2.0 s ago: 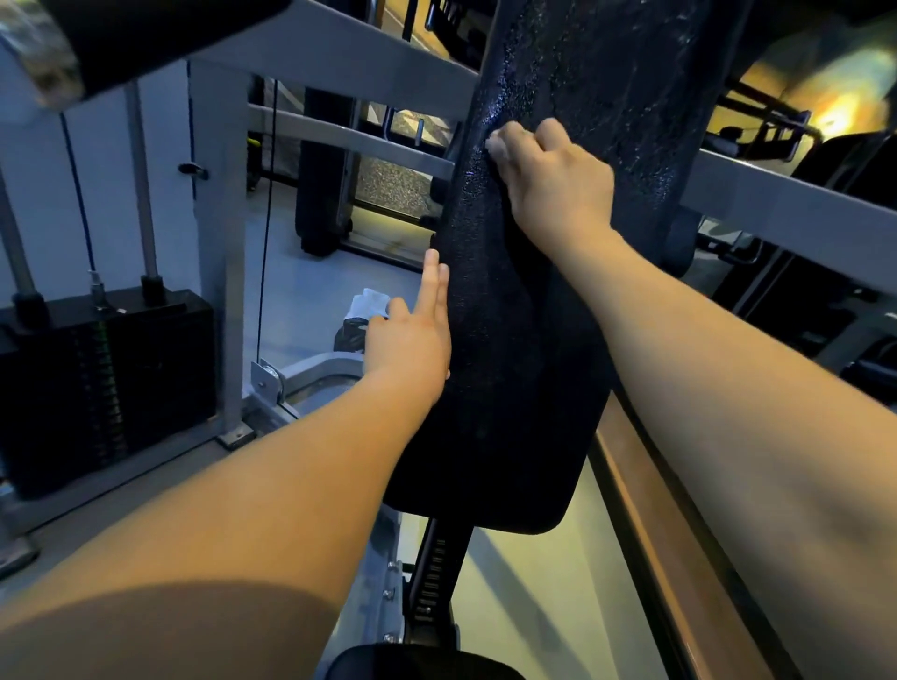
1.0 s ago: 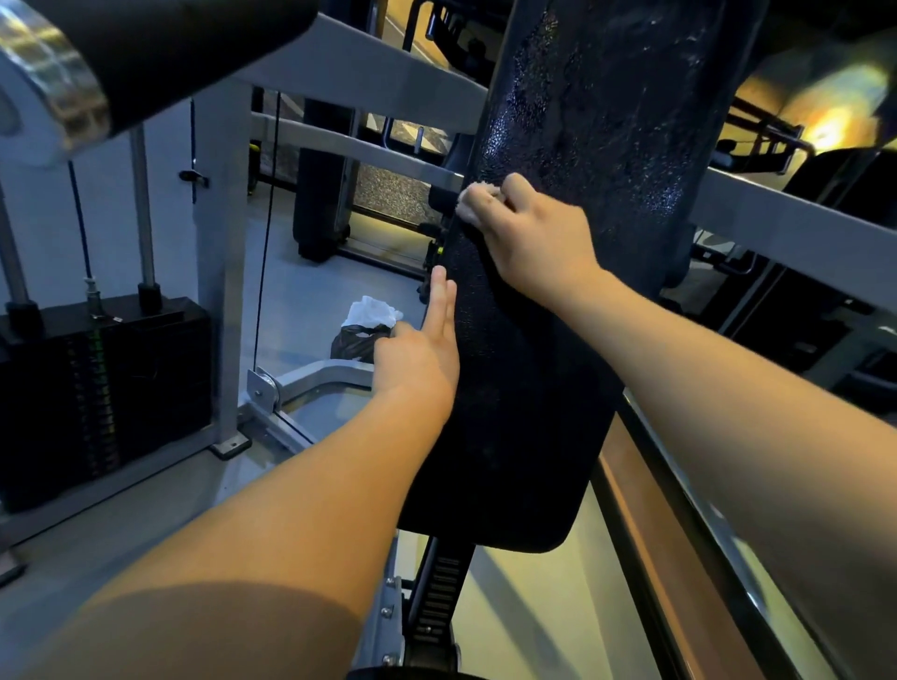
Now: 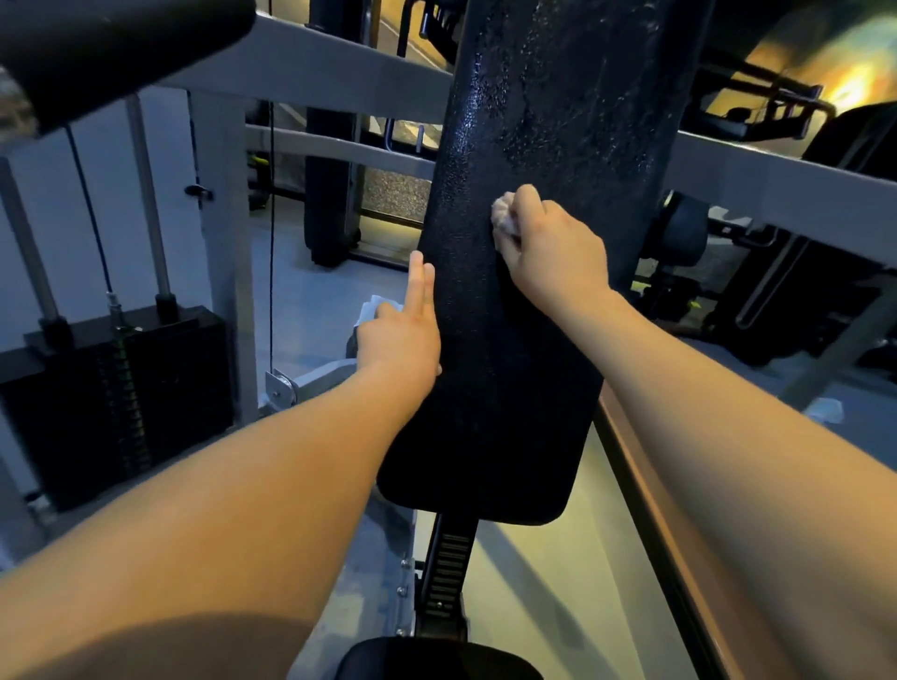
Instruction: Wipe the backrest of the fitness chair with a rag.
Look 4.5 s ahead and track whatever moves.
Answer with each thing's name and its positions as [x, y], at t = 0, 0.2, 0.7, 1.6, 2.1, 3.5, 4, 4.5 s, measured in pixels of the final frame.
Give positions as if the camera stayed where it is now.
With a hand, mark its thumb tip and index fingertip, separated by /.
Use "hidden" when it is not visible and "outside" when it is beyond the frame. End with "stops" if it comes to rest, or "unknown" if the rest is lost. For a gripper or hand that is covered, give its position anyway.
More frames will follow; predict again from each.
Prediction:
crumpled pale rag: [503, 215] [526, 243] [502, 170] [472, 169] [532, 133] [560, 172] [651, 167] [665, 124]
left hand: [433, 358]/[420, 252] [447, 345]/[427, 255] [472, 298]/[460, 169] stops
right hand: [502, 226]/[523, 213] [517, 248]/[545, 234] [509, 185]/[517, 174] [491, 166]/[487, 149] [544, 151]/[539, 140] [563, 192]/[566, 177] [649, 172]/[652, 165] [671, 126]/[680, 106]

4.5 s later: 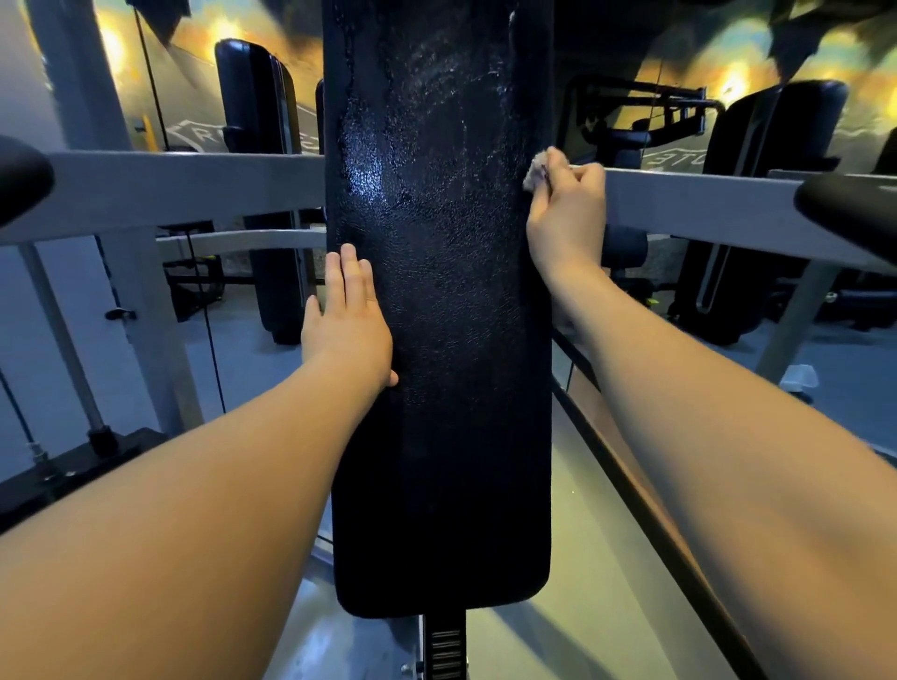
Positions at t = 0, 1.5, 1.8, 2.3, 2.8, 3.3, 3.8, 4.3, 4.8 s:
crumpled pale rag: [537, 171] [426, 222] [422, 194] [392, 207] [413, 147] [335, 213] [323, 171] [337, 276] [351, 340]
left hand: [398, 378]/[355, 253] [396, 377]/[354, 253] [397, 377]/[353, 254] [392, 375]/[352, 254] [390, 376]/[351, 255] [391, 374]/[351, 255] [379, 361]/[352, 257] [359, 410]/[336, 339] [362, 407]/[339, 340]
right hand: [541, 173]/[546, 153] [440, 233]/[438, 217] [433, 206]/[437, 191] [412, 216]/[410, 195] [426, 151]/[434, 142] [355, 216]/[353, 205] [332, 169]/[337, 162] [355, 278]/[344, 262] [366, 339]/[354, 330]

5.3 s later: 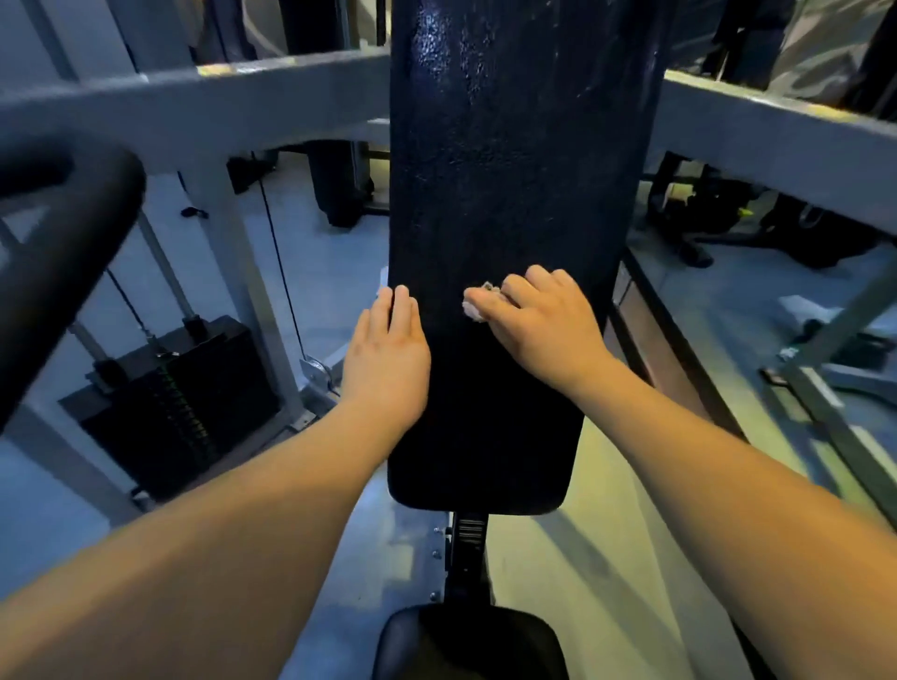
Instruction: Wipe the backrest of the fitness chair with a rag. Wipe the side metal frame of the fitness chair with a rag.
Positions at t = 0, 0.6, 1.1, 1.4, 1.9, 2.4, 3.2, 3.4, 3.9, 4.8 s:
crumpled pale rag: [476, 306] [529, 283] outside outside outside [776, 28] [758, 136] [724, 128] [658, 181] [617, 293]
left hand: [420, 358]/[405, 291] [520, 291]/[497, 283] unknown
right hand: [492, 301]/[481, 287] [538, 232]/[542, 277] outside outside outside/[806, 22] [844, 3]/outside [771, 129]/[754, 121] [737, 124]/[716, 117] [658, 171]/[657, 158] [621, 280]/[601, 279]

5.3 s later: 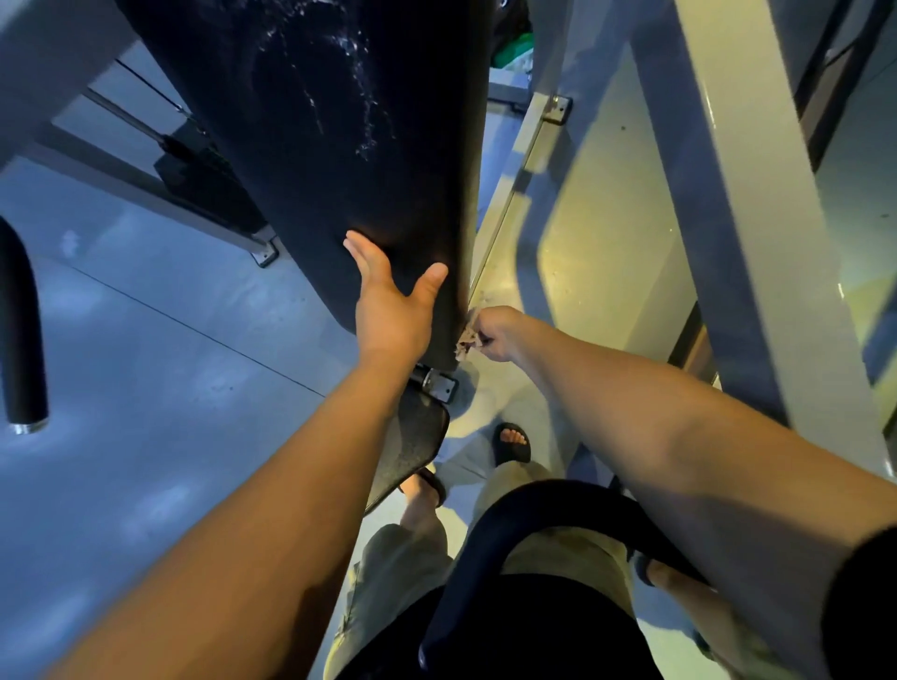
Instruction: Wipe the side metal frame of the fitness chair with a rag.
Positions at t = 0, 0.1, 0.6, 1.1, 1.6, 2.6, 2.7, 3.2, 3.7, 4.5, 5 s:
crumpled pale rag: [468, 338] [466, 340] [453, 331] [471, 287] [487, 76] outside hidden outside [379, 30] [413, 180] [381, 138]
left hand: [435, 264]/[348, 227] [435, 263]/[350, 228] [435, 263]/[347, 228] [425, 263]/[344, 225] [413, 203]/[324, 180] [434, 201]/[340, 183] [434, 201]/[345, 182] [433, 202]/[330, 183] [391, 264]/[321, 183] [439, 214]/[405, 145] [381, 165]/[366, 113]
right hand: [474, 336]/[472, 335] [479, 337]/[468, 327] [480, 336]/[465, 325] [478, 278]/[470, 263] [495, 84]/[505, 78] outside outside outside [415, 51]/[396, 29] [466, 185]/[432, 181] outside

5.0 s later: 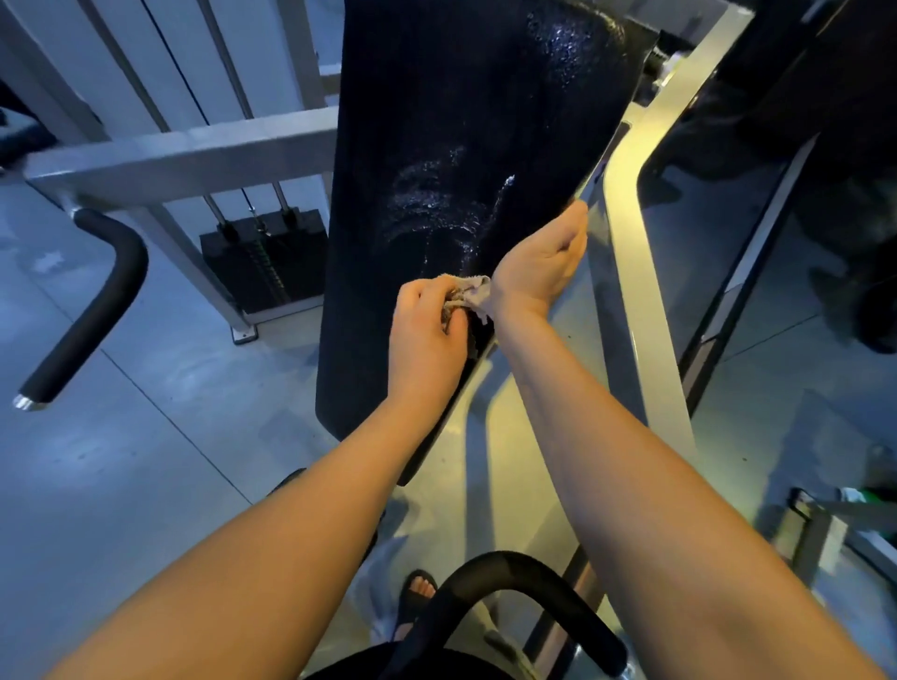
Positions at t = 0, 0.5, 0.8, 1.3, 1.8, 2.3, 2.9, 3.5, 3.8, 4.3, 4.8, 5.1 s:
crumpled pale rag: [467, 296] [472, 299] [473, 299] [463, 307] [437, 289] [425, 283] [470, 274] [466, 270] [467, 264] [445, 246] [483, 282] [434, 264]
left hand: [460, 308]/[464, 282] [463, 307]/[467, 288] [466, 307]/[465, 287] [459, 321]/[467, 299] [448, 297]/[446, 290] [416, 277]/[424, 273] [472, 291]/[483, 288] [462, 261]/[467, 253] [455, 250]/[461, 244] [429, 211]/[437, 213] [481, 305]/[483, 257] [411, 270]/[424, 235]
right hand: [572, 219]/[562, 207] [596, 194]/[594, 180] [597, 85]/[641, 16] [634, 20]/[604, 13] [632, 21]/[604, 12] [635, 23]/[607, 12] [634, 21]/[609, 11] [634, 15]/[608, 5] [632, 13]/[604, 7] [633, 20]/[606, 10] [602, 174]/[582, 171] [604, 177]/[608, 179]

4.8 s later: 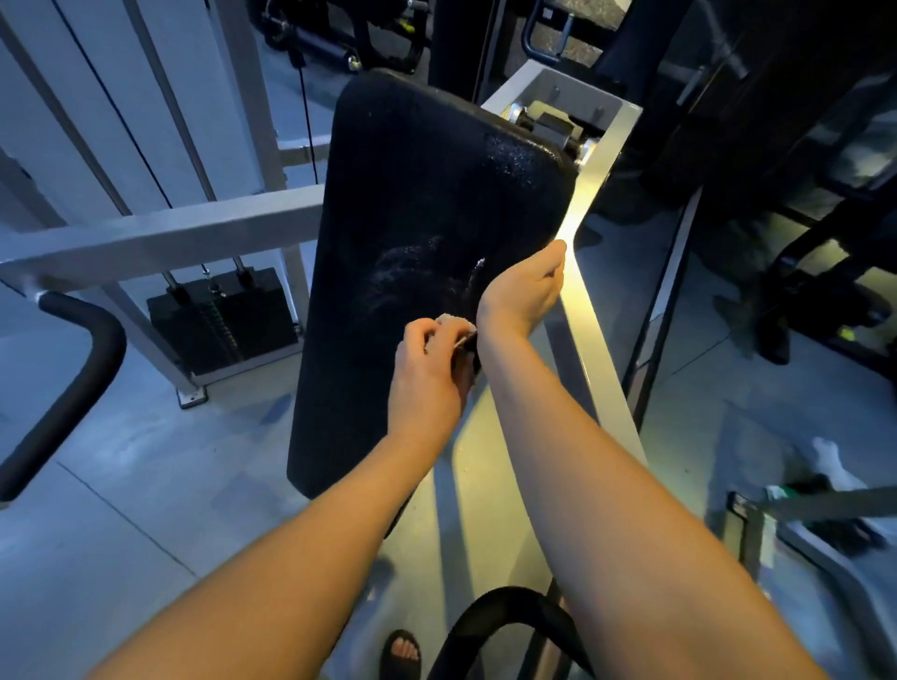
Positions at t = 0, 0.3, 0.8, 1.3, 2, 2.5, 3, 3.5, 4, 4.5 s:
crumpled pale rag: [464, 344] [417, 329] [380, 305] [361, 297] [355, 297] [341, 271] [374, 285] [365, 284] [347, 252] [371, 211]
left hand: [463, 363]/[463, 323] [397, 335]/[408, 305] [374, 314]/[377, 290] [356, 306]/[351, 280] [341, 296]/[343, 277] [331, 276]/[340, 258] [363, 290]/[371, 269] [351, 285]/[360, 265] [331, 257]/[351, 246] [354, 226]/[372, 216]
right hand: [554, 256]/[537, 250] [556, 257]/[557, 255] [556, 265]/[540, 263] [558, 261]/[547, 255] [560, 262]/[560, 257] [559, 261]/[557, 255] [561, 260]/[560, 255] [559, 261]/[544, 263] [557, 260]/[538, 259] [556, 259]/[538, 257]

